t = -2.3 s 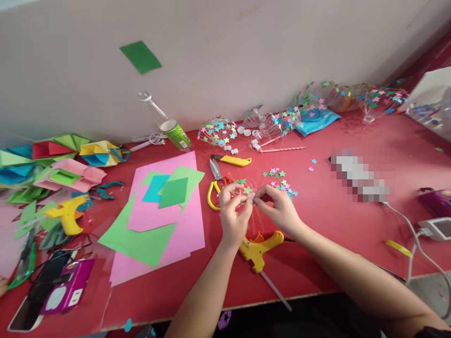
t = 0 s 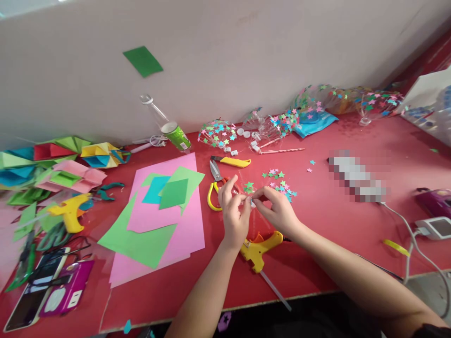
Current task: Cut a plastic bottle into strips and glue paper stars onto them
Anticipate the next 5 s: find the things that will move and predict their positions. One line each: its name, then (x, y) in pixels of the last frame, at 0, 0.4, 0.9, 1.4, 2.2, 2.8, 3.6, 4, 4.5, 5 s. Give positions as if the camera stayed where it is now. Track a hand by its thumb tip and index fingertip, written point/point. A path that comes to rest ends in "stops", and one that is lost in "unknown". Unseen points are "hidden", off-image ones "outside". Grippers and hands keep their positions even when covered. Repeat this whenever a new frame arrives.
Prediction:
left hand: (247, 197)/(250, 203) (249, 198)/(251, 203) (248, 200)/(252, 202) (248, 200)/(250, 196) (241, 200)/(246, 196) (244, 200)/(246, 197) (216, 195)/(224, 196) (231, 192)/(232, 183) (233, 193)/(232, 194) (240, 195)/(239, 185)
right hand: (257, 200)/(254, 204) (256, 199)/(253, 202) (255, 197)/(256, 204) (256, 197)/(253, 196) (257, 202)/(254, 200) (257, 209)/(253, 199) (272, 194)/(273, 203) (258, 217)/(257, 222) (277, 200)/(267, 207) (287, 196)/(275, 199)

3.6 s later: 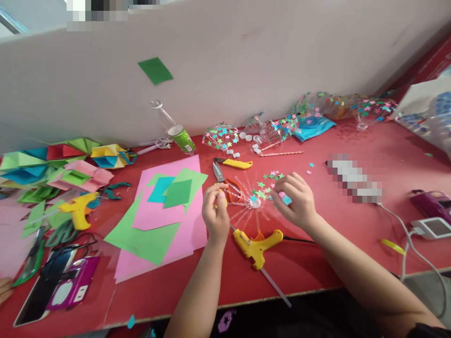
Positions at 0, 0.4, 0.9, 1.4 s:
left hand: (220, 193)/(227, 194) (234, 191)/(235, 183) (235, 192)/(235, 193) (242, 194)/(241, 184)
right hand: (273, 192)/(273, 200) (259, 215)/(258, 220) (278, 199)/(267, 206) (286, 195)/(275, 197)

